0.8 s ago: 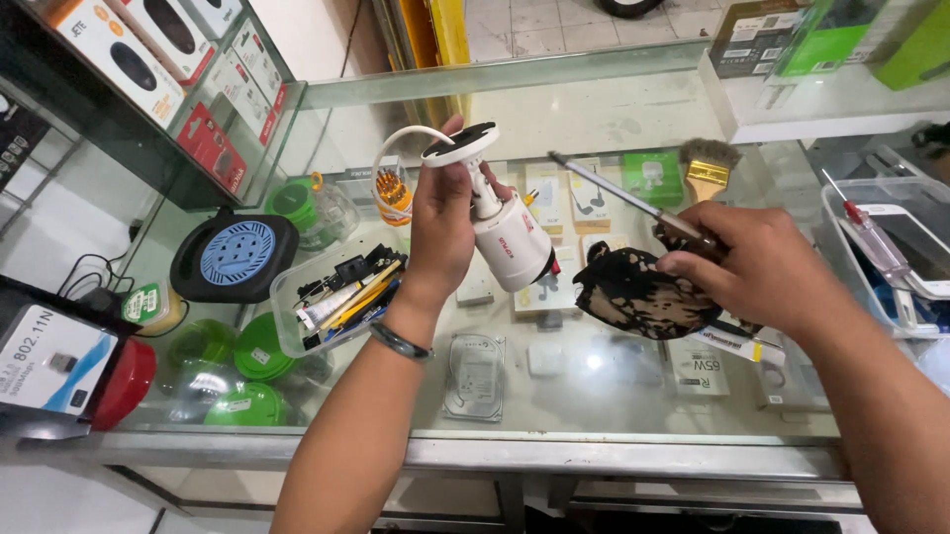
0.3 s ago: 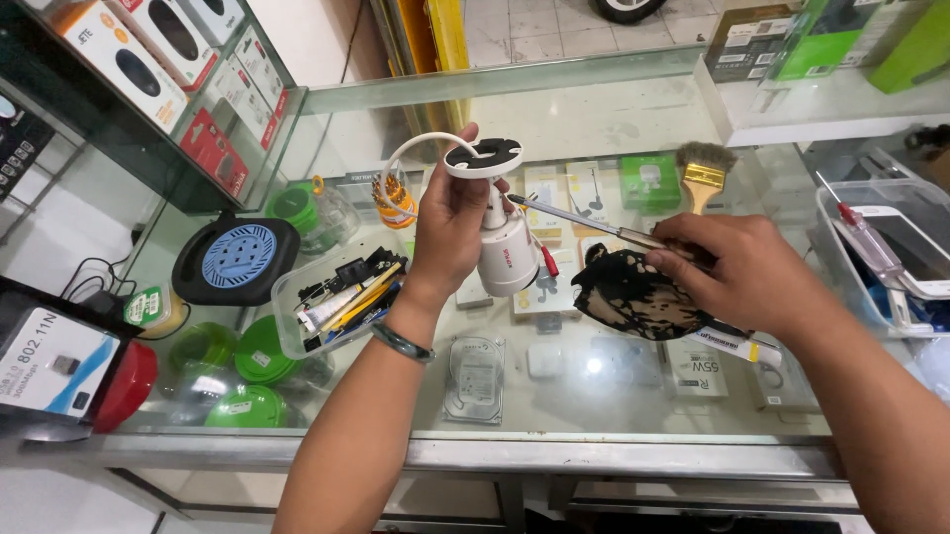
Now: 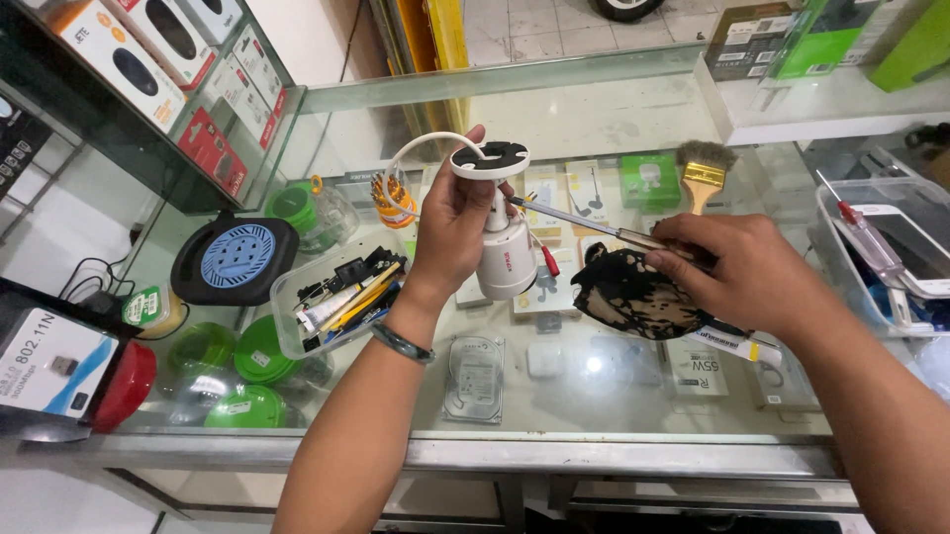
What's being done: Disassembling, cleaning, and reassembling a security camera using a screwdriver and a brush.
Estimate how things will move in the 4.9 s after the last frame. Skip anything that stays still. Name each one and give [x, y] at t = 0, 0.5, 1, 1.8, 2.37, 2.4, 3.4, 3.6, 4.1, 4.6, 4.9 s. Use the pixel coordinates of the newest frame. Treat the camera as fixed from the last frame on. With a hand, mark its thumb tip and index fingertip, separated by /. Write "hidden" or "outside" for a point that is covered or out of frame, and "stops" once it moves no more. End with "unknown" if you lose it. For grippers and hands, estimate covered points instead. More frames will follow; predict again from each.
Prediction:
white bullet security camera: [502, 240] [496, 249] [526, 243] [571, 252] [637, 213] [636, 217] [623, 252] [631, 246] [627, 244] [609, 249] [632, 221]
long screwdriver with brown handle: [620, 233] [629, 230] [672, 195] [610, 293] hidden hidden [742, 192] [755, 174] [711, 175] [680, 261] [729, 233]
left hand: [485, 177]/[484, 131] [512, 188]/[496, 143] [500, 175]/[488, 143] [533, 206]/[501, 154] [571, 265]/[539, 151] [582, 262]/[552, 157] [528, 215]/[534, 226] [530, 217]/[547, 223] [528, 208]/[541, 228] [561, 240]/[524, 201] [579, 249]/[539, 199]
right hand: [654, 261]/[656, 241] [670, 250]/[671, 231] [635, 269]/[651, 229] [599, 315]/[604, 259] [689, 247]/[704, 176] [688, 250]/[703, 178] [693, 242]/[691, 217] [702, 228]/[685, 213] [688, 218]/[668, 221] [613, 310]/[689, 227] [652, 269]/[706, 192]

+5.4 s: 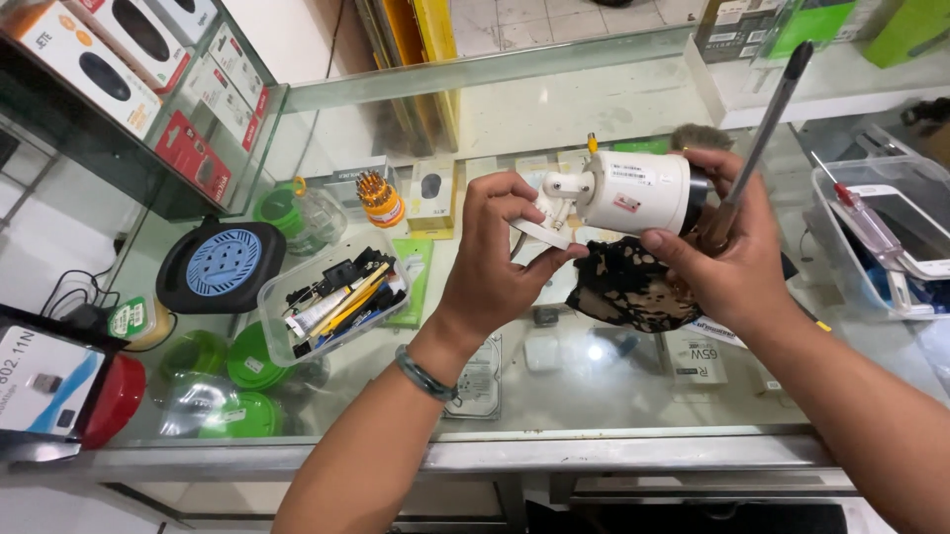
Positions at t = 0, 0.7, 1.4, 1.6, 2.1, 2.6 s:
white bullet security camera: [620, 194] [576, 242] [572, 244] [570, 242] [561, 248] [550, 255]
long screwdriver with brown handle: [747, 171] [655, 216] [628, 244] [628, 262] [623, 269] [614, 248]
left hand: [581, 253]/[532, 216] [556, 234]/[507, 146] [588, 260]/[543, 154] [588, 258]/[519, 148] [577, 246]/[533, 154] [521, 211]/[483, 146]
right hand: [648, 237]/[687, 159] [626, 246]/[619, 232] [602, 270]/[600, 238] [597, 284]/[592, 255] [590, 285]/[586, 263] [606, 264]/[587, 254]

